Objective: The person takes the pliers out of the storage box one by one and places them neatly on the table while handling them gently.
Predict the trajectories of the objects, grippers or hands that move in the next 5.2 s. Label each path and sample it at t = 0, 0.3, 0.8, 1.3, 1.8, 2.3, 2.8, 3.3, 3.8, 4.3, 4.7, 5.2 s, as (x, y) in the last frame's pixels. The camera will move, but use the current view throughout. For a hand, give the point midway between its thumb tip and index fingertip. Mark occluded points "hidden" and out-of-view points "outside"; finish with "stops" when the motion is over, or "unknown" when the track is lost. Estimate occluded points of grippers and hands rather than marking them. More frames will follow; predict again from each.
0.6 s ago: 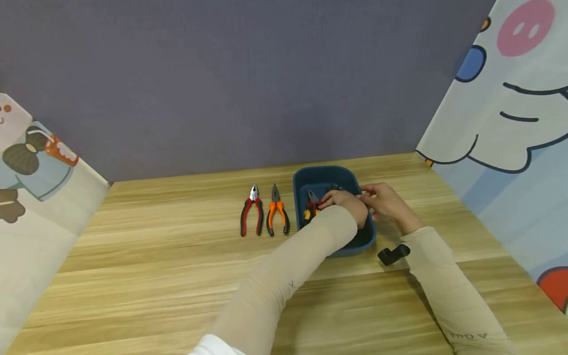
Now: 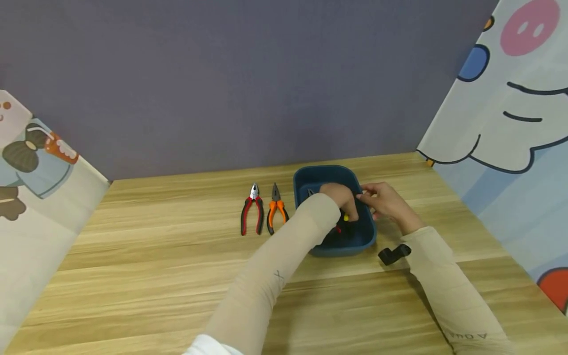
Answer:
yellow needle-nose pliers: (345, 216) (345, 214) (342, 207) (332, 181) (315, 185) (291, 187) (264, 194) (238, 199) (226, 201) stops
left hand: (350, 215) (348, 215) (349, 202) (339, 188) (317, 202) (292, 207) (270, 215) (246, 216) (234, 218) (233, 222) stops

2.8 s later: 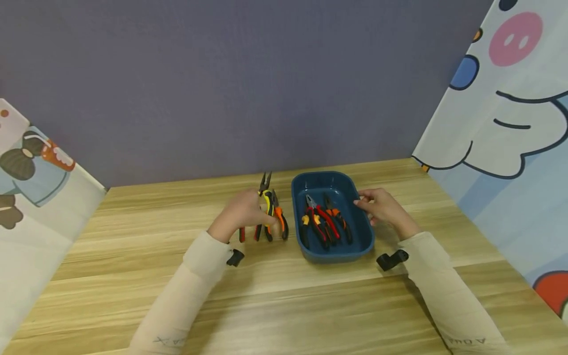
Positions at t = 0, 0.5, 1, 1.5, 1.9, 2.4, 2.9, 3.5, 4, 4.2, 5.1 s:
yellow needle-nose pliers: (265, 198) (239, 204) (227, 206) (226, 209) (226, 209) (225, 210) (225, 211) (225, 211) (225, 212) (226, 212) (219, 216)
left hand: (268, 220) (245, 222) (232, 224) (231, 228) (231, 230) (231, 232) (229, 225) (229, 225) (229, 224) (229, 224) (235, 219)

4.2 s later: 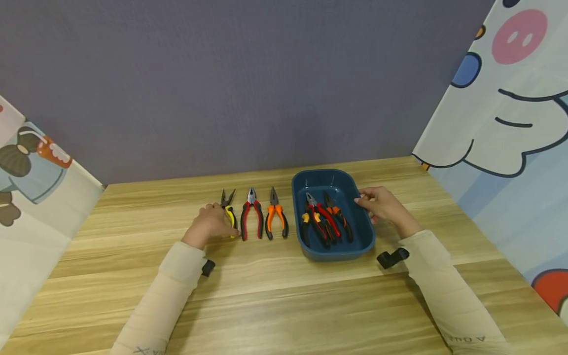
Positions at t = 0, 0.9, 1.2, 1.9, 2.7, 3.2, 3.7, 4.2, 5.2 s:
left hand: (229, 222) (235, 218) (245, 213) (280, 207) (324, 220) (333, 227) stops

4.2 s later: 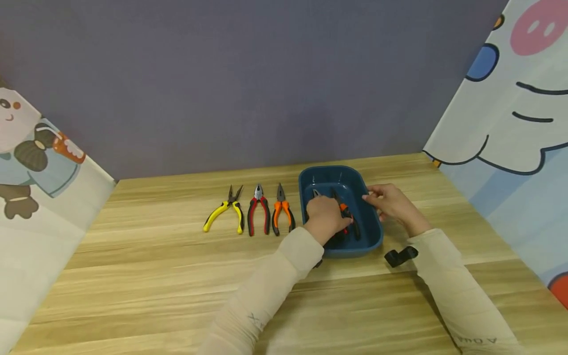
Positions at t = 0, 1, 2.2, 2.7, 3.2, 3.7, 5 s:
red and black combination pliers: (327, 214) (328, 212) (331, 207) (336, 203) (333, 202) (336, 201) (315, 201)
left hand: (343, 221) (339, 222) (336, 217) (338, 216) (337, 217) (338, 216) (309, 223)

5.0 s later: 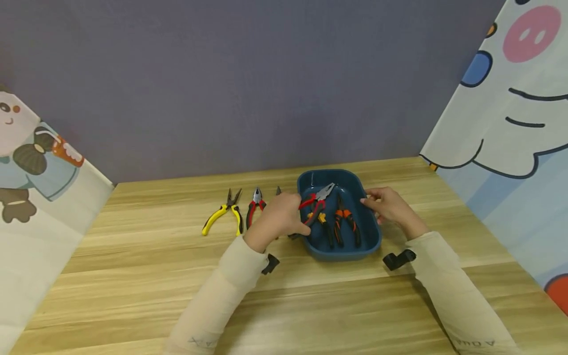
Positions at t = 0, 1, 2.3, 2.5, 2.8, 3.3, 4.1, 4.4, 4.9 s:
red and black combination pliers: (314, 204) (274, 205) (228, 204) (220, 206) (208, 204) (193, 206) (188, 211) stops
left hand: (307, 226) (271, 217) (227, 222) (219, 222) (208, 220) (193, 221) (190, 224) stops

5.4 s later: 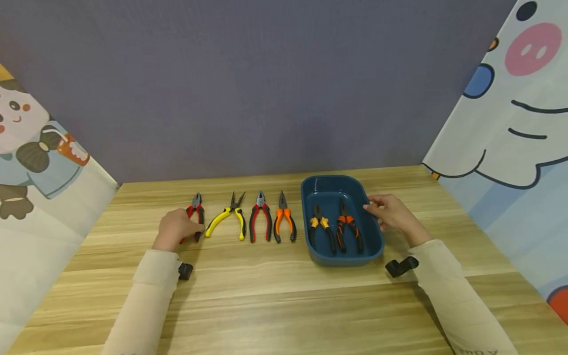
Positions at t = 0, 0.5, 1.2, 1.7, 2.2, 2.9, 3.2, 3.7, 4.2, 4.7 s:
left hand: (196, 232) (197, 233) (194, 225) (217, 211) (247, 212) (288, 218) (303, 218) (326, 228) (335, 240) (339, 245)

